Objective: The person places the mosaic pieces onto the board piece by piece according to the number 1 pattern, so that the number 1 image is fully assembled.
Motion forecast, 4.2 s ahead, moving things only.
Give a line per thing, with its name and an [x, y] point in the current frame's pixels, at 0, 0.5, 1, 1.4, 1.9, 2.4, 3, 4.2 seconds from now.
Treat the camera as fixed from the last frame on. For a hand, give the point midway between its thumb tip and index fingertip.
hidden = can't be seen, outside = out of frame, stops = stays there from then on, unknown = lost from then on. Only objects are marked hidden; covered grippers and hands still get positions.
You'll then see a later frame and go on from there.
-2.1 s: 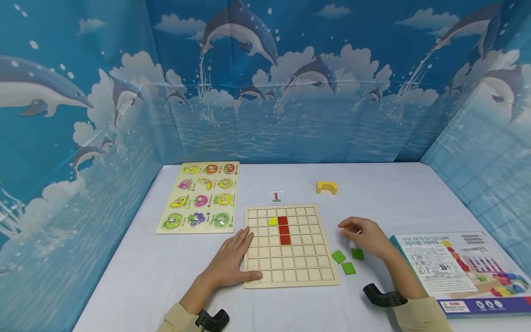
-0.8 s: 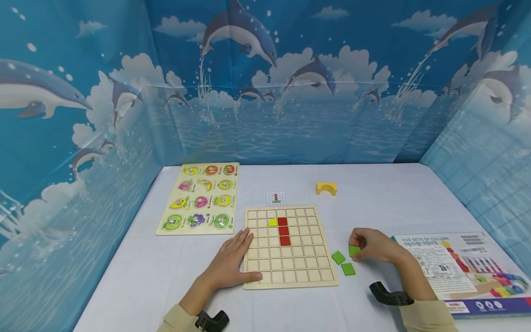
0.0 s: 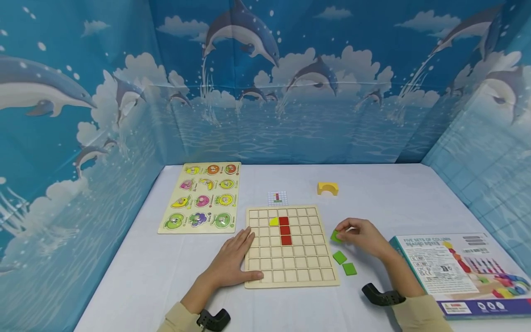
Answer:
green square mosaic tile: [336, 237] [324, 234] [313, 232] [306, 234] [296, 237] [286, 243] [278, 250] [277, 252]
right hand: [344, 232] [331, 230] [320, 229] [313, 230] [302, 234] [292, 239] [283, 247] [282, 250]

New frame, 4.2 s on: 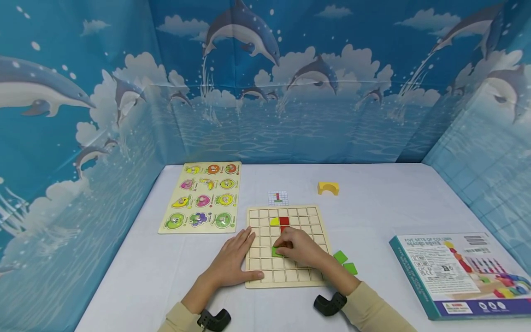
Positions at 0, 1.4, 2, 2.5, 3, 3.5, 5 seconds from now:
green square mosaic tile: [340, 256] [340, 256] [340, 256] [340, 256] [340, 256] [341, 253] [303, 249]
right hand: [283, 250] [318, 246] [338, 244] [344, 250] [343, 256] [343, 253] [306, 250]

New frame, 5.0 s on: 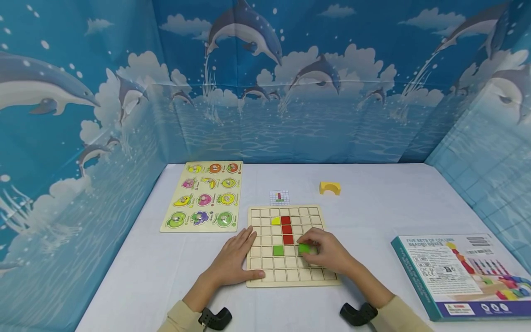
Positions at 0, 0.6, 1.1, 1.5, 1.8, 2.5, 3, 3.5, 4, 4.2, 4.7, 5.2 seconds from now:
green square mosaic tile: [304, 249] [293, 250] stops
right hand: [308, 250] [297, 252] [295, 253] [295, 253] [296, 253] [297, 254] [308, 252] [325, 249] [336, 249] [341, 251] [349, 262] [354, 268]

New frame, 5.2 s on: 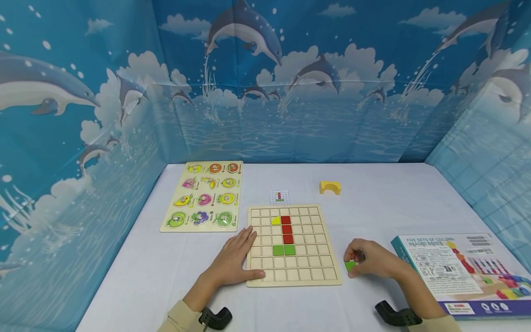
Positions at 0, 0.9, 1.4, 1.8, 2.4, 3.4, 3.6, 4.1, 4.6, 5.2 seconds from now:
green square mosaic tile: [351, 267] [340, 254] [333, 249] [325, 247] [311, 245] [299, 248] stops
right hand: [354, 268] [344, 256] [338, 250] [330, 248] [316, 246] [305, 251] stops

